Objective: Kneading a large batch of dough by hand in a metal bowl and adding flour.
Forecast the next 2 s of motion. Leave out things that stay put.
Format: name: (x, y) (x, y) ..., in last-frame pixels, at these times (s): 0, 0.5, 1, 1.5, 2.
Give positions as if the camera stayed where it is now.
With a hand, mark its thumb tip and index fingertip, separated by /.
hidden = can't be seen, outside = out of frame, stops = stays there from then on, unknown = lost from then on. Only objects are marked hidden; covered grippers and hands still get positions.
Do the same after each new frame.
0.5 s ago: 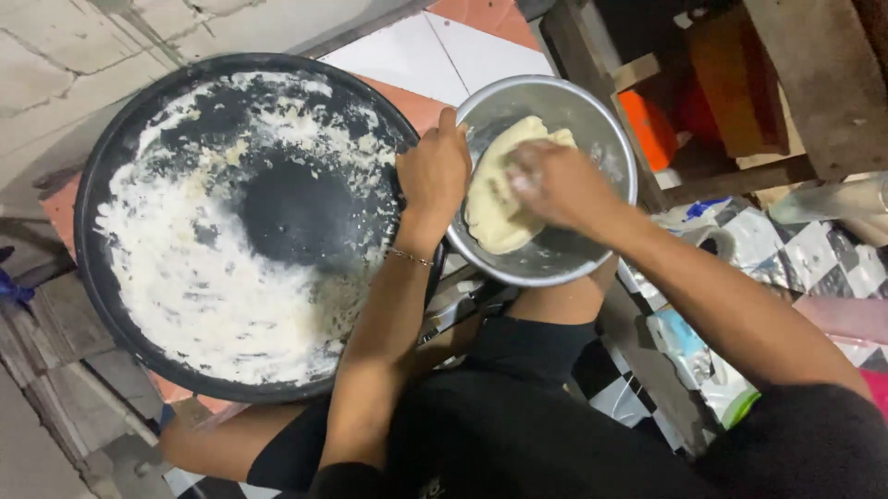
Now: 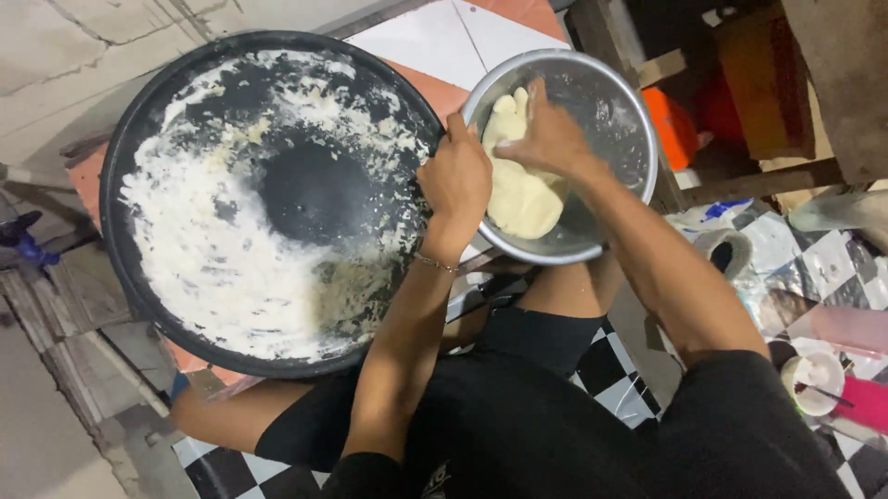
pale lump of dough: (522, 169) (534, 215) (535, 200) (528, 170) (552, 200)
left hand: (472, 133)/(460, 127) (483, 132)/(469, 133) (483, 116)/(471, 128) (485, 115)/(475, 118) (494, 116)/(476, 128)
right hand: (498, 158)/(524, 107) (519, 216)/(538, 186) (495, 232)/(511, 196) (482, 175)/(485, 150) (540, 248)/(552, 231)

